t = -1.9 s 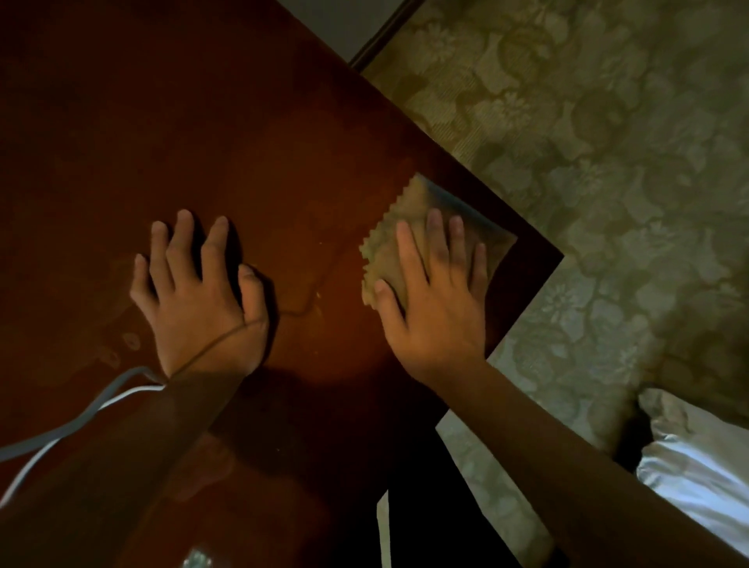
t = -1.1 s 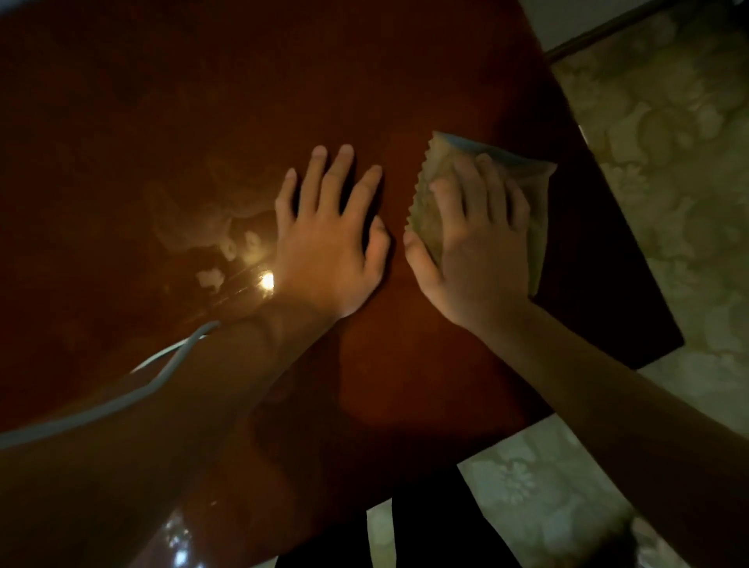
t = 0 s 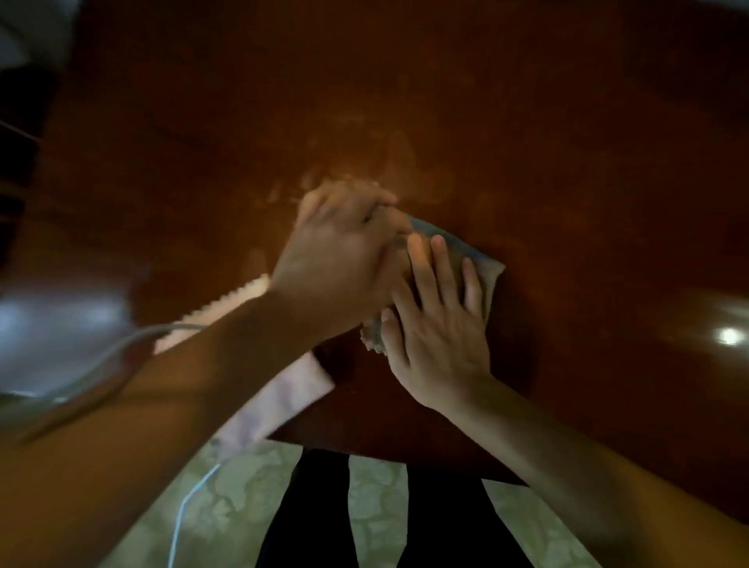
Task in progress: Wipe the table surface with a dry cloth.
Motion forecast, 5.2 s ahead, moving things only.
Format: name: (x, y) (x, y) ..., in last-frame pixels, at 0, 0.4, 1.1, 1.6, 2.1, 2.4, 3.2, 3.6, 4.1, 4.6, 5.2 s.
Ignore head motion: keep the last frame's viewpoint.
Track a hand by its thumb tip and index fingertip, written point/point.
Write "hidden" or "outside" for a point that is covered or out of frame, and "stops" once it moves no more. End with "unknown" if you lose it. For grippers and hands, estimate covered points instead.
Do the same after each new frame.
gray-green rag with blue stripe: (431, 287) (340, 265) (339, 263) (343, 258) (199, 162) (148, 153) (140, 184) (122, 188) (98, 192) (96, 247) (103, 337)
pink cloth with zigzag edges: (248, 369) (202, 352) (164, 330) (205, 283) (122, 321) (123, 320) (93, 335) (114, 338) (249, 290) (258, 220) (210, 174)
left hand: (389, 239)/(394, 228) (216, 302)/(212, 269) (181, 279)/(181, 229) (237, 268)/(227, 229) (155, 301)/(124, 248) (157, 298)/(121, 243) (130, 306)/(87, 250) (148, 316)/(101, 265) (218, 229)/(216, 189) (150, 225)/(124, 171) (106, 183)/(71, 139)
right hand: (388, 306)/(395, 252) (305, 282)/(312, 226) (300, 280)/(309, 223) (303, 277)/(311, 222) (145, 169)/(156, 108) (93, 170)/(92, 104) (84, 210)/(74, 146) (77, 198)/(73, 138) (248, 319)/(234, 269) (226, 225)/(237, 164) (174, 189)/(177, 125)

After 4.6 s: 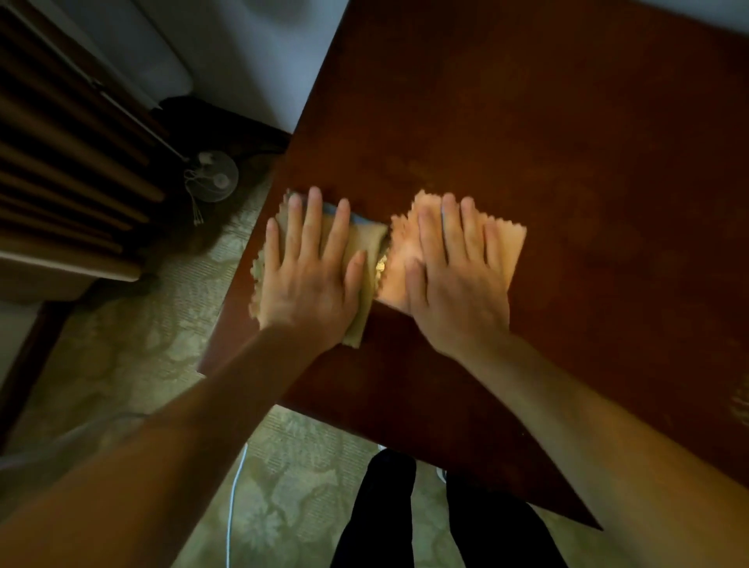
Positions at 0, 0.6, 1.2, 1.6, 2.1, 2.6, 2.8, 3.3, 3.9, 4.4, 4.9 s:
gray-green rag with blue stripe: (318, 267) (296, 346) stops
pink cloth with zigzag edges: (452, 258) (417, 215) (402, 156) (382, 172) (417, 39) outside (389, 8) outside (457, 18) (436, 147) (471, 172)
left hand: (357, 252)/(337, 203) (324, 212)/(301, 173) (296, 113)/(300, 149) (295, 112)/(301, 146) (295, 112)/(302, 151) (295, 116)/(301, 160) (296, 119)/(303, 160) (293, 118)/(298, 163) (291, 124)/(298, 168) (298, 116)/(294, 134) (398, 159)/(381, 122)
right hand: (418, 259)/(435, 206) (378, 223)/(386, 168) (362, 164)/(361, 116) (343, 181)/(346, 135) (376, 39)/outside outside (351, 12)/outside outside (423, 18)/outside (402, 157)/(390, 117) (436, 181)/(429, 136)

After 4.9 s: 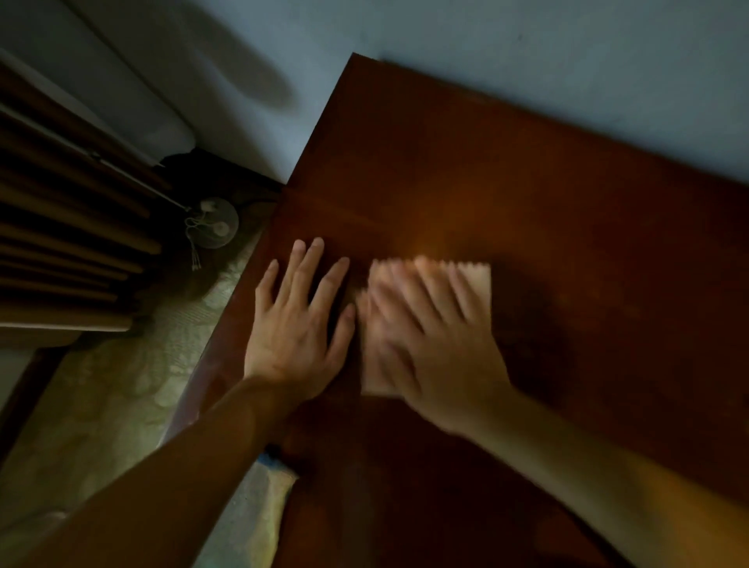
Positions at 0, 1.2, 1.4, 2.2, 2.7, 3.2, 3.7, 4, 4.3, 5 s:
pink cloth with zigzag edges: (425, 326) (459, 285) (412, 460) (367, 560) (394, 558) (426, 526) (476, 403) (493, 386) (536, 284) (488, 221)
left hand: (348, 305)/(337, 257) (344, 303)/(337, 256) (345, 302)/(338, 256) (347, 303)/(340, 255) (346, 304)/(338, 257) (346, 303)/(337, 257) (345, 298)/(334, 260) (426, 273)/(411, 227) (425, 275)/(410, 234) (425, 277)/(409, 236)
right hand: (385, 336)/(384, 280) (420, 280)/(442, 234) (368, 455)/(388, 391) (324, 549)/(353, 480) (349, 541)/(383, 477) (385, 506)/(425, 449) (437, 390)/(466, 338) (447, 383)/(454, 326) (495, 279)/(514, 233) (449, 228)/(456, 179)

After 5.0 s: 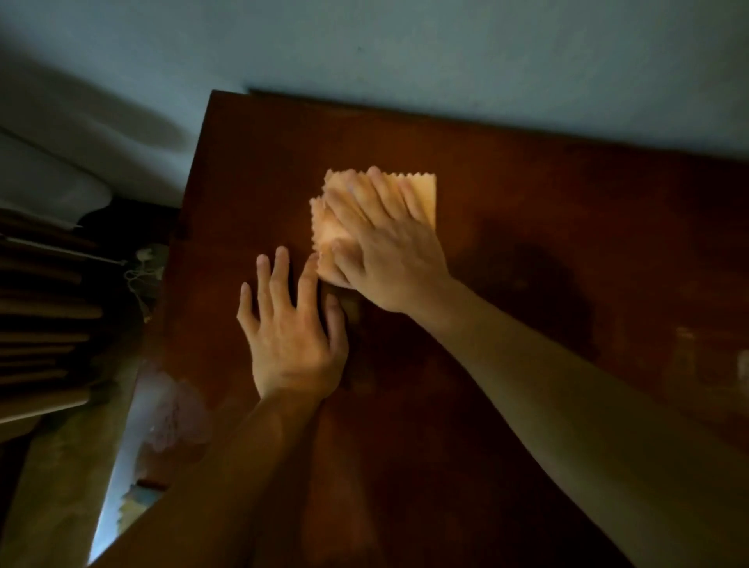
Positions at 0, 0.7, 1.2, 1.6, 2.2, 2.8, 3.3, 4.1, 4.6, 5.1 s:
pink cloth with zigzag edges: (374, 228) (501, 218) (425, 285) (482, 290) (476, 335) (463, 393) (516, 425) (406, 474) (454, 545) outside
left hand: (328, 296)/(307, 259) (327, 296)/(305, 258) (328, 295)/(304, 258) (327, 294)/(304, 256) (326, 293)/(303, 255) (328, 296)/(306, 255) (327, 295)/(304, 254) (329, 298)/(313, 254) (453, 424)/(466, 376) (456, 423)/(468, 377)
right hand: (336, 245)/(337, 195) (462, 225)/(473, 180) (386, 294)/(393, 248) (441, 286)/(460, 242) (434, 329)/(459, 282) (426, 383)/(453, 336) (481, 405)/(517, 365) (368, 464)/(399, 417) (416, 517)/(461, 473) (531, 556)/(592, 532)

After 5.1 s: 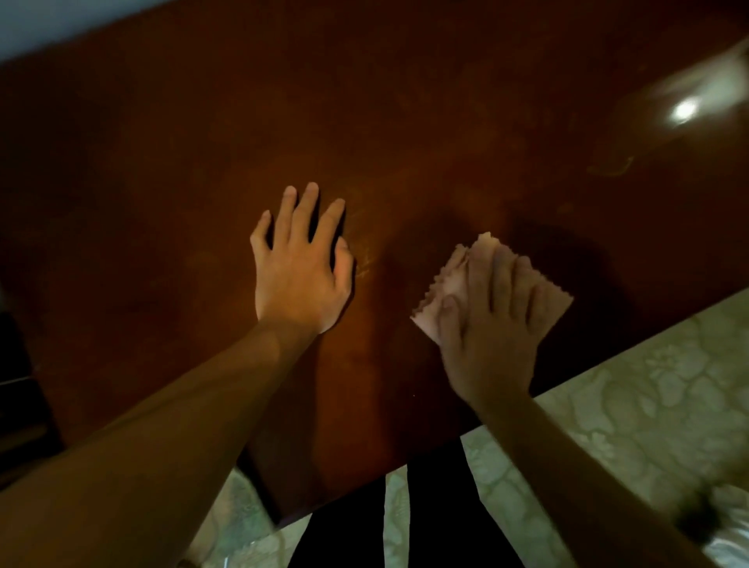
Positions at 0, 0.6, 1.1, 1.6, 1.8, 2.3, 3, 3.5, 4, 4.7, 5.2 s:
pink cloth with zigzag edges: (490, 305) (464, 352) (521, 293) (503, 252) (428, 243) (432, 185) (361, 125) (345, 66) (316, 29) (403, 32) (426, 75)
left hand: (339, 237)/(330, 200) (337, 239)/(328, 200) (339, 239)/(332, 201) (339, 238)/(332, 204) (340, 240)/(332, 205) (339, 240)/(331, 205) (342, 239)/(323, 205) (417, 178)/(396, 154) (419, 181)/(400, 148) (419, 178)/(397, 143) (418, 181)/(396, 150)
right hand: (452, 293)/(488, 250) (426, 341)/(455, 296) (483, 284)/(515, 240) (467, 246)/(492, 200) (387, 239)/(406, 197) (391, 183)/(403, 144) (317, 135)/(317, 105) (314, 76)/(295, 35) (281, 34)/outside (371, 39)/(356, 9) (393, 85)/(380, 49)

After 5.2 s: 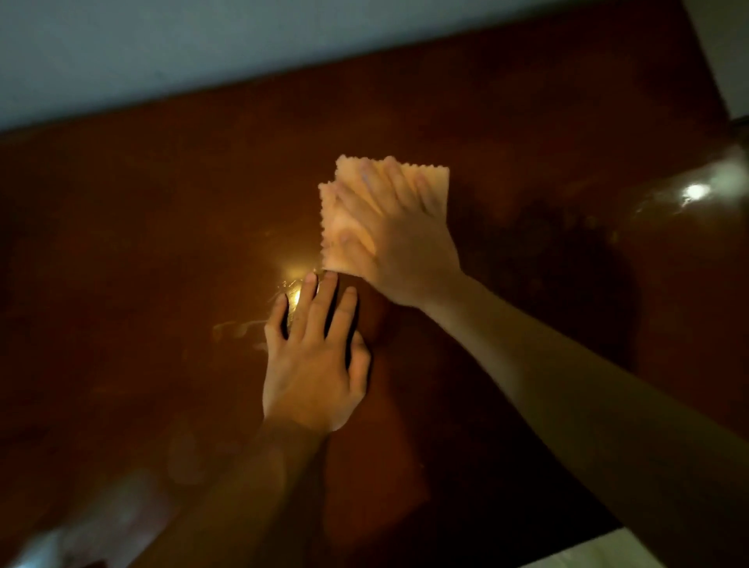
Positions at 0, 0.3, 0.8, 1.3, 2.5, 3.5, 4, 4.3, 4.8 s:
pink cloth with zigzag edges: (384, 219) (472, 188) (489, 229) (495, 287) (528, 391) (534, 387) (526, 325) (472, 333) (447, 294)
right hand: (344, 230)/(342, 184) (429, 187)/(446, 140) (448, 233)/(463, 184) (461, 289)/(472, 245) (489, 379)/(522, 333) (496, 370)/(530, 329) (488, 317)/(515, 276) (434, 331)/(447, 285) (409, 296)/(415, 252)

